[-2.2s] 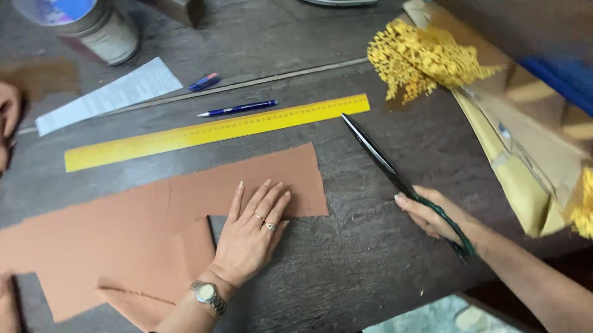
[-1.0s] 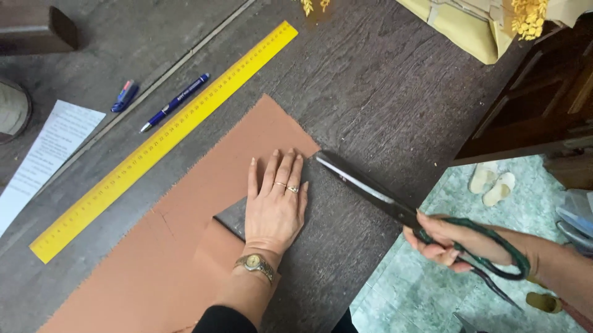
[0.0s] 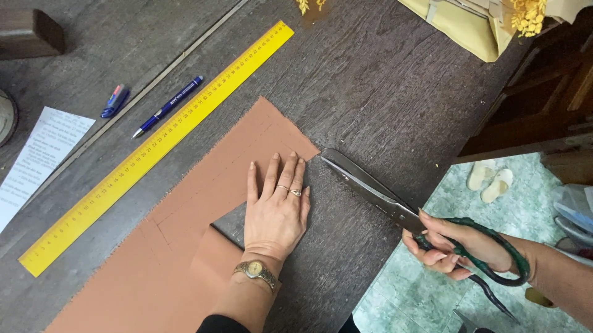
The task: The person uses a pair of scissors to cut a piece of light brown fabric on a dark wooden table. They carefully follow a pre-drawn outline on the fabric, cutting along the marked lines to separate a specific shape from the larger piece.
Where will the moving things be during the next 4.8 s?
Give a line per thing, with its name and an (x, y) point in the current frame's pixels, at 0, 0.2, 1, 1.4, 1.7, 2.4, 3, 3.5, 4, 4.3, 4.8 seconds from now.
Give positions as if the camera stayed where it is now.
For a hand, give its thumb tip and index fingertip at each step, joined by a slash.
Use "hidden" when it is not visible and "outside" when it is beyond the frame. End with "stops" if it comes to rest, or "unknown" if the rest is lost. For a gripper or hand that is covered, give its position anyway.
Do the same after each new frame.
large green-handled scissors: (412, 222) (410, 217) (389, 218) (389, 216) (388, 217) (386, 219) (385, 218) (380, 215) (378, 212) (378, 212) (371, 203)
right hand: (419, 214)/(416, 254) (419, 209)/(407, 250) (384, 233)/(381, 246) (383, 220)/(385, 250) (378, 224)/(393, 243) (374, 225)/(397, 243) (373, 224)/(400, 240) (368, 220)/(365, 237) (369, 209)/(363, 229) (368, 208)/(366, 230) (359, 206)/(362, 231)

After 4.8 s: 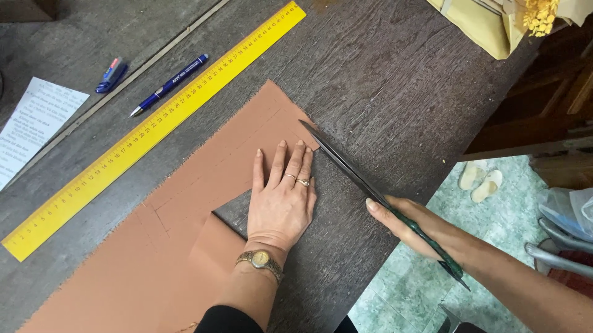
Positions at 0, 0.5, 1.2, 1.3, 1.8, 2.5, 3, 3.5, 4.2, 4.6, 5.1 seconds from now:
large green-handled scissors: (378, 197) (378, 198) (371, 188) (371, 188) (371, 188) (359, 180) (354, 175) (351, 176) (343, 166) (348, 162) (389, 141)
thin light brown fabric scrap: hidden hidden hidden hidden hidden hidden hidden hidden (292, 112) (294, 109) (326, 81)
right hand: (367, 200)/(367, 226) (368, 203)/(375, 225) (356, 188)/(356, 203) (354, 186)/(354, 204) (360, 189)/(363, 217) (342, 178)/(350, 204) (337, 176)/(346, 200) (334, 175)/(342, 199) (319, 161)/(332, 184) (334, 165)/(348, 185) (384, 152)/(385, 157)

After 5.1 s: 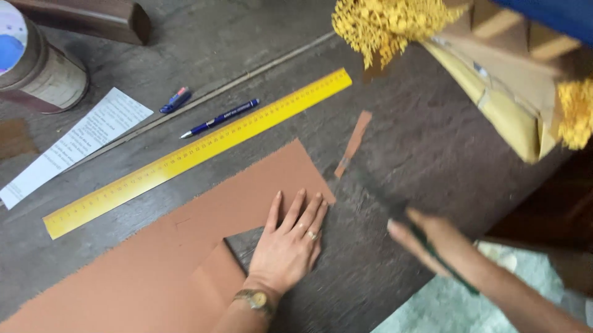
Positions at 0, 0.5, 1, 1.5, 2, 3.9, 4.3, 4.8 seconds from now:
large green-handled scissors: (398, 215) (452, 170) (430, 171) (422, 165) (421, 150) (433, 160) (433, 162) (438, 167)
thin light brown fabric scrap: (353, 144) (385, 103) stops
left hand: (322, 238)/(325, 202) (321, 242)/(328, 203) (321, 236)/(329, 200) (322, 245)/(328, 201) (328, 238)/(315, 209) (336, 237)/(331, 207) (335, 238)/(331, 208) (335, 234)/(327, 201)
right hand: (391, 225)/(392, 227) (441, 177)/(440, 192) (424, 181)/(420, 167) (437, 185)/(418, 160) (425, 165)/(413, 154) (460, 137)/(448, 168) (472, 147)/(450, 170) (447, 153)/(445, 178)

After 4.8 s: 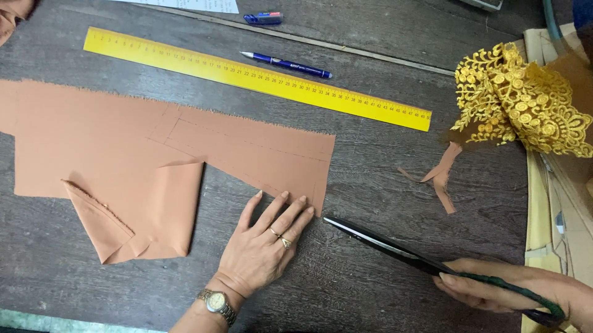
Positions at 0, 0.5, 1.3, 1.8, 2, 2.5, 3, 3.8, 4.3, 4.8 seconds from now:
large green-handled scissors: (436, 269) (433, 265) (434, 259) (449, 243) (456, 229) (456, 210) (449, 192) (434, 185) stops
left hand: (296, 241)/(313, 209) (295, 240)/(312, 208) (298, 237)/(314, 206) (303, 237)/(318, 201) (310, 231)/(324, 194) (310, 234)/(324, 194) stops
right hand: (456, 266)/(433, 284) (483, 269)/(448, 270) (469, 271)/(439, 273) (454, 243)/(438, 266) (461, 229)/(445, 253) (464, 204)/(464, 242) (450, 199)/(462, 227) (431, 202)/(447, 213) (433, 199)/(451, 210) (432, 202)/(446, 213)

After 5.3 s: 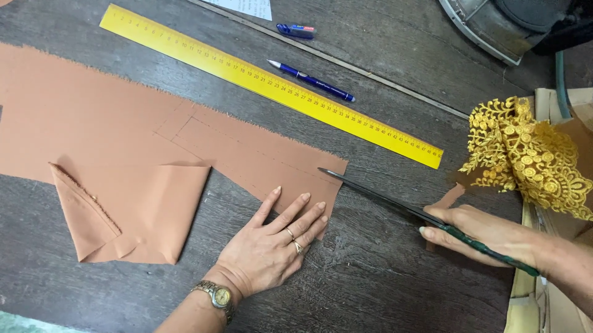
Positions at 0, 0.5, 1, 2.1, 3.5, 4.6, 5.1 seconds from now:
large green-handled scissors: (426, 216) (427, 217) (410, 210) (398, 206) (387, 201) (369, 195) (363, 194)
right hand: (421, 233)/(436, 244) (423, 233)/(420, 249) (406, 226)/(415, 237) (393, 222)/(408, 228) (380, 218)/(384, 212) (362, 208)/(374, 210) (355, 210)/(375, 219)

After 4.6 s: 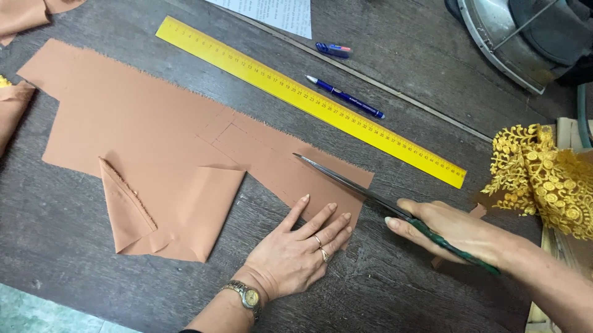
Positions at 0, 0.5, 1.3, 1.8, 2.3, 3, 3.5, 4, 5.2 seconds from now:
large green-handled scissors: (394, 209) (388, 208) (376, 200) (372, 197) (363, 194) (352, 188) (344, 183) (339, 181) (313, 170)
right hand: (387, 221)/(397, 224) (380, 223)/(399, 233) (368, 215)/(378, 228) (363, 212)/(383, 226) (354, 208)/(378, 220) (342, 201)/(364, 216) (335, 197)/(353, 211) (327, 194)/(346, 211) (299, 181)/(319, 199)

